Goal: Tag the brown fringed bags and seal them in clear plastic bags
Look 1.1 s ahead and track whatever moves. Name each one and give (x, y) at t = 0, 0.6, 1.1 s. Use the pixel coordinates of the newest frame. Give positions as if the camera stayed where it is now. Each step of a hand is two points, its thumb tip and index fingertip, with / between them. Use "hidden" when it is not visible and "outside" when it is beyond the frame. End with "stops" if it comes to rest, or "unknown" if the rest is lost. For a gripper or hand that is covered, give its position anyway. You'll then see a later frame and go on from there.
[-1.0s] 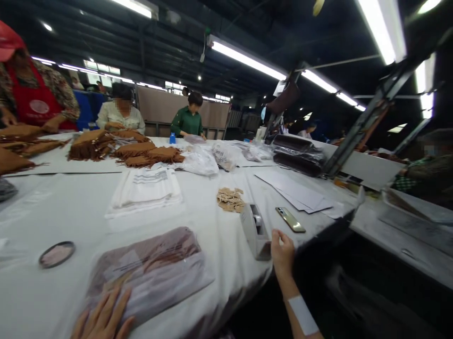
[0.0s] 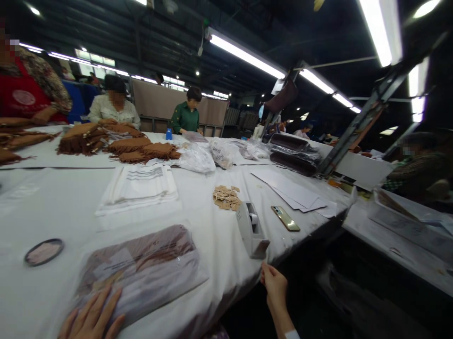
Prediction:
brown bag in clear plastic wrap: (138, 275) (142, 261) (142, 267)
strip of clear tape: (265, 262) (99, 279) (97, 279)
left hand: (119, 308)/(123, 282) (97, 312)/(101, 285) (96, 309)/(98, 286)
right hand: (263, 255)/(261, 263) (109, 278)/(114, 284) (106, 276)/(107, 275)

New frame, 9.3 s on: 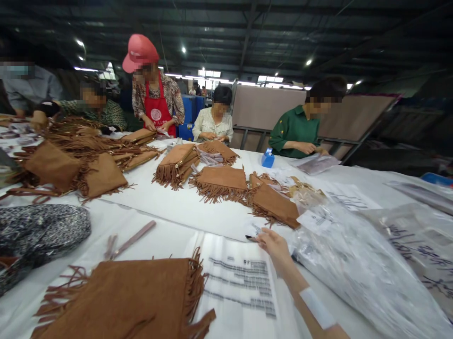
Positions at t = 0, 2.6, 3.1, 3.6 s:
stack of clear plastic bags: (237, 292) outside outside outside
right hand: (261, 232)/(260, 229) outside outside outside

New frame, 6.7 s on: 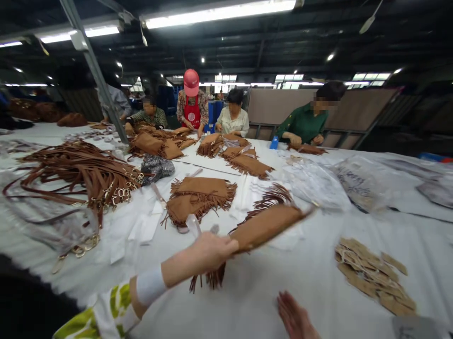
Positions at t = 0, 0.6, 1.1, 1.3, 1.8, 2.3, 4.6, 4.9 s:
brown fringed bag: (262, 227) outside outside (261, 335) (263, 243) (252, 289) (246, 292) (248, 288)
kraft paper tag with string: hidden hidden hidden hidden hidden hidden (334, 267) (276, 260)
left hand: (231, 254)/(231, 252) outside/(172, 331) (204, 321)/(201, 321) (208, 310)/(205, 309) (208, 230)/(208, 224) (192, 272)/(196, 288) (205, 277)/(204, 273) (231, 279)/(231, 283)

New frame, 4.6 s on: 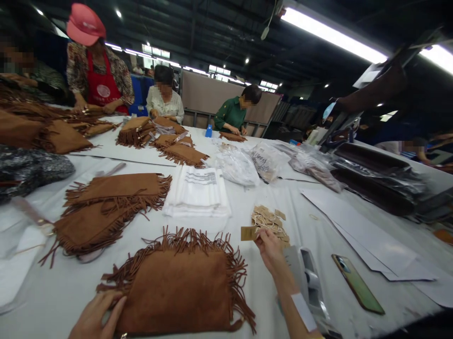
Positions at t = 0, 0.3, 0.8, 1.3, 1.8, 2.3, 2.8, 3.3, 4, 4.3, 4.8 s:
brown fringed bag: (180, 287) (176, 290) (176, 290) (176, 290) (176, 290) (179, 285) (180, 282) (182, 279) (186, 278) stops
kraft paper tag with string: (248, 233) (202, 249) (184, 296) outside (139, 302) (139, 301) (123, 302) (122, 300) (108, 295) (113, 298) (106, 308)
left hand: (124, 302)/(125, 296) (151, 296)/(154, 296) (162, 306)/(164, 317) outside (100, 326)/(105, 326) (111, 301)/(115, 316) (104, 316)/(112, 309) (102, 320)/(112, 308) (102, 292)/(108, 290) (100, 332)/(105, 324) (94, 325)/(103, 326)
right hand: (260, 227)/(258, 232) (219, 250)/(220, 251) (190, 279)/(189, 285) outside (135, 303)/(136, 307) (134, 302)/(136, 305) (121, 300)/(121, 309) (119, 300)/(120, 306) (103, 298)/(104, 308) (109, 295)/(114, 308) (106, 305)/(110, 318)

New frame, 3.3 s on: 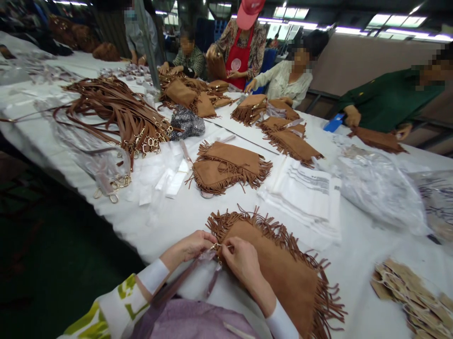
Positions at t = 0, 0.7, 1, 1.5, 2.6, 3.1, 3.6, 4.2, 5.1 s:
kraft paper tag with string: (226, 247) (221, 237) (221, 240) (215, 243) (222, 240) (219, 238) (221, 252) (220, 232) (225, 235)
left hand: (214, 249)/(218, 246) (219, 232)/(221, 233) (210, 255)/(212, 252) (208, 247)/(210, 251) (214, 240)/(213, 245) (221, 243)/(222, 243) (219, 235)/(219, 239) (219, 225)/(220, 230) (224, 237)/(226, 236)
right hand: (225, 245)/(223, 249) (219, 237)/(216, 242) (220, 237)/(220, 247) (217, 241)/(217, 252) (222, 234)/(220, 243) (218, 236)/(215, 238) (227, 273)/(224, 254) (230, 243)/(227, 236) (225, 234)/(223, 243)

